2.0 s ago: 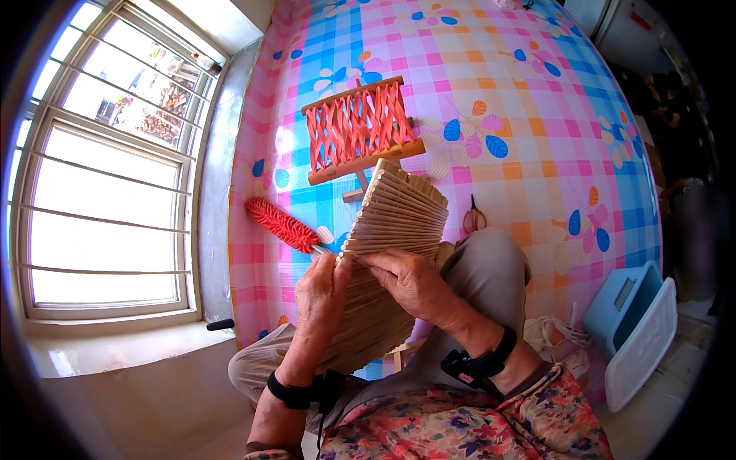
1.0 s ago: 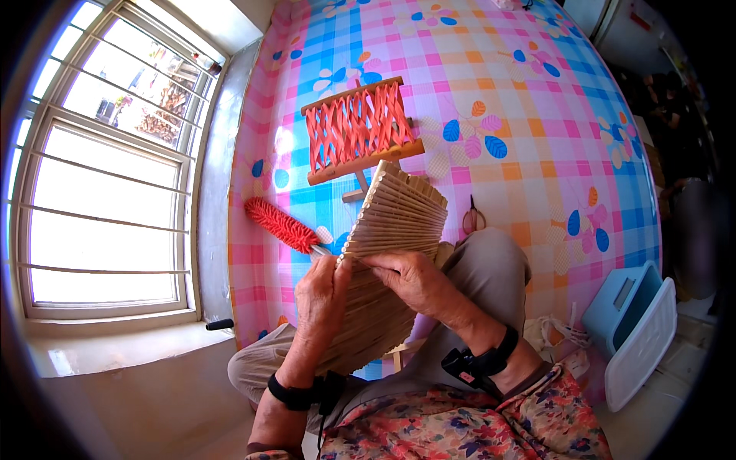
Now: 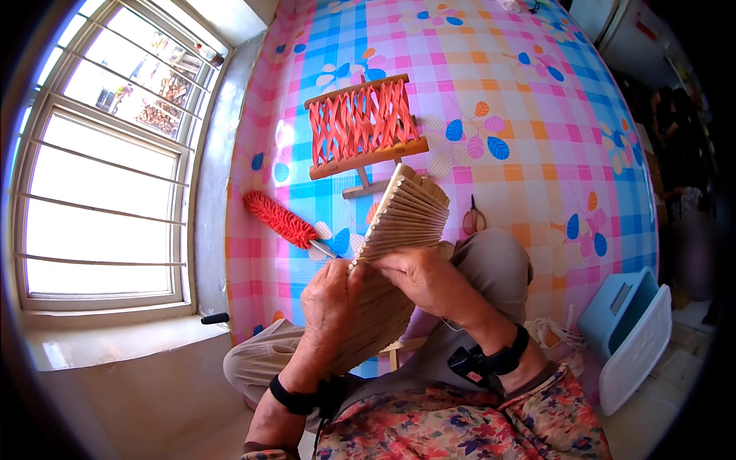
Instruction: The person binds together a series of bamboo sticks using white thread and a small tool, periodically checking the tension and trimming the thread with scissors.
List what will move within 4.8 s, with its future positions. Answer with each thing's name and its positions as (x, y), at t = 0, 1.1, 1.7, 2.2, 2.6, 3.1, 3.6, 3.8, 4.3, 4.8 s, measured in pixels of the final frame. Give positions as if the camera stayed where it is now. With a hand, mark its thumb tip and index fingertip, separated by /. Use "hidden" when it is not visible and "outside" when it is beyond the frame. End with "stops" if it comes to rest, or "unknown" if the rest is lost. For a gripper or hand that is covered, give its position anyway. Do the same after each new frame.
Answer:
bamboo stick mat: (383, 271) (420, 305) (425, 306) (423, 299) (426, 299) (427, 298) (427, 301) (428, 298) stops
needle with white thread: hidden hidden hidden hidden hidden (482, 316) (495, 327) (492, 333) (491, 337) hidden
left hand: (361, 267)/(349, 275) (453, 342)/(438, 335) (458, 344)/(442, 342) (465, 331)/(444, 331) (465, 329)/(446, 330) (467, 323)/(448, 327) (468, 335)/(449, 336) (467, 336)/(448, 339) (461, 346)/(449, 334) (460, 345)/(448, 339)
right hand: (381, 272)/(373, 263) (477, 323)/(472, 309) (486, 327)/(480, 316) (482, 316)/(477, 307) (482, 315)/(475, 307) (494, 320)/(489, 311) (503, 333)/(494, 325) (504, 340)/(494, 332) (499, 340)/(490, 329) (494, 335)/(487, 332)

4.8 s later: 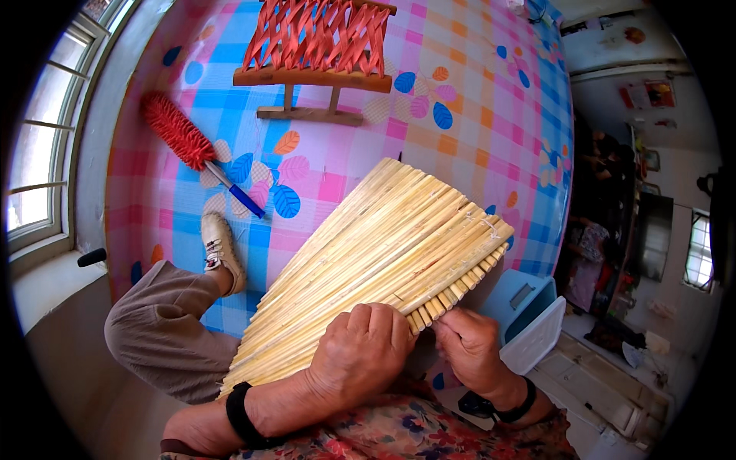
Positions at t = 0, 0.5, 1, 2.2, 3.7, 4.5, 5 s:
bamboo stick mat: (366, 264) (364, 269) (358, 276) (314, 272) (190, 292) (207, 287) (192, 267)
needle with white thread: hidden hidden hidden (424, 282) hidden hidden (316, 199)
left hand: (398, 331)/(388, 325) (401, 347)/(387, 342) (394, 358)/(403, 320) (333, 280)/(349, 259) (191, 305)/(195, 296) (175, 296)/(179, 285) (152, 269)/(143, 251)
right hand: (436, 324)/(428, 319) (440, 326)/(436, 327) (449, 324)/(445, 328) (464, 285)/(452, 254) (327, 284)/(319, 273) (308, 285)/(306, 273) (299, 236)/(297, 223)

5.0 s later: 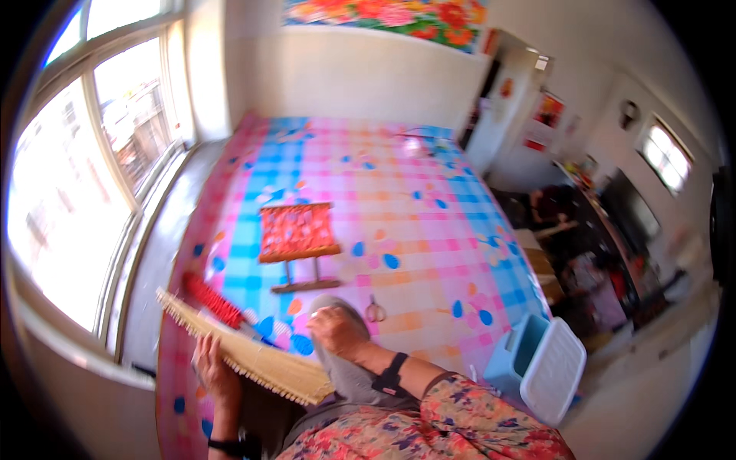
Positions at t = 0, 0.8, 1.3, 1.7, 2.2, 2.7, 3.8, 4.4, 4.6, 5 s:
bamboo stick mat: (251, 356) (255, 360) (254, 361) (253, 364) stops
needle with white thread: (322, 310) (320, 319) (320, 323) (318, 323) (322, 322) (317, 326) (315, 326) (315, 325) (317, 324) hidden
left hand: (221, 357)/(218, 340) (229, 357)/(227, 346) (230, 359)/(228, 348) (227, 365)/(226, 352) (223, 374)/(224, 354) (216, 382)/(220, 380) (254, 409)/(241, 384) (252, 401)/(240, 384) stops
right hand: (317, 333)/(315, 327) (319, 335)/(316, 331) (320, 334)/(317, 330) (319, 334)/(318, 330) (318, 337)/(321, 333) (316, 339)/(318, 335) (316, 337)/(317, 333) (314, 338)/(316, 334) (315, 336)/(318, 334) (308, 347)/(312, 345)

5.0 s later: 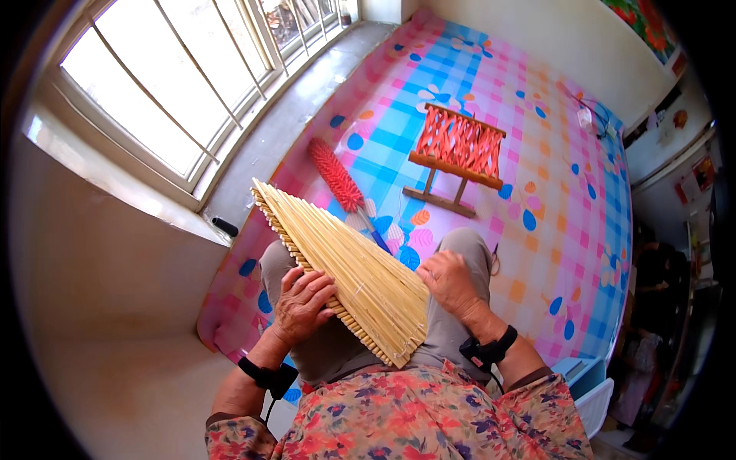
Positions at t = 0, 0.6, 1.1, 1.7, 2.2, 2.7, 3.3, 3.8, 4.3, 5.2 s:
bamboo stick mat: (351, 276) (357, 273) (353, 272) (349, 278) (341, 279) (326, 287) (338, 279) (320, 203) (369, 200) (424, 200)
scissors: (495, 261) (495, 261) (495, 261) (495, 261) (495, 261) (491, 262) (489, 262) (491, 275) (564, 303) (464, 308)
left hand: (334, 309)/(333, 288) (338, 303)/(336, 281) (303, 250)/(297, 236) (270, 195)/(266, 199) (241, 198)/(237, 205) (229, 201)/(220, 202) (228, 220)/(228, 214) (157, 197)/(157, 185) (217, 216)/(214, 208) (366, 254)/(375, 249)
right hand: (419, 274)/(424, 273) (462, 227)/(465, 233) (442, 238)/(449, 238) (445, 239)/(447, 242) (488, 280)/(487, 282) (478, 276)/(486, 271) (483, 268)/(487, 269) (485, 273)/(482, 278) (558, 296)/(559, 294) (459, 309)/(462, 289)

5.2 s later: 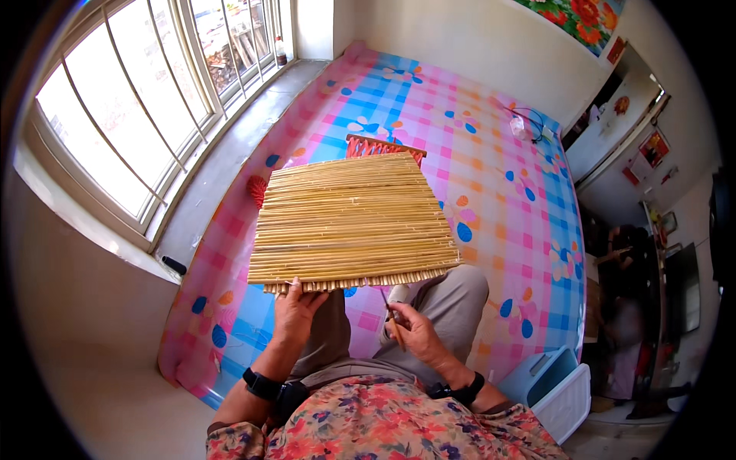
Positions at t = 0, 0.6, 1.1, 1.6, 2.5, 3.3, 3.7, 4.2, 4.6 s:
scissors: (392, 317) (354, 312) (338, 304) (325, 313) (344, 318) (481, 293) (487, 260) (469, 261) (462, 260)
left hand: (296, 277)/(306, 273) (288, 286)/(279, 271) (278, 281)/(275, 280) (281, 297)/(281, 293) (271, 319)/(271, 316) (253, 278)/(260, 267) (255, 281)/(260, 266) (269, 294)/(268, 270) (265, 296)/(264, 273)
right hand: (393, 321)/(394, 303) (356, 316)/(358, 297) (343, 316)/(342, 296) (325, 322)/(325, 309) (347, 332)/(344, 319) (471, 297)/(471, 285) (479, 260)/(485, 251) (467, 255)/(469, 253) (457, 255)/(460, 250)

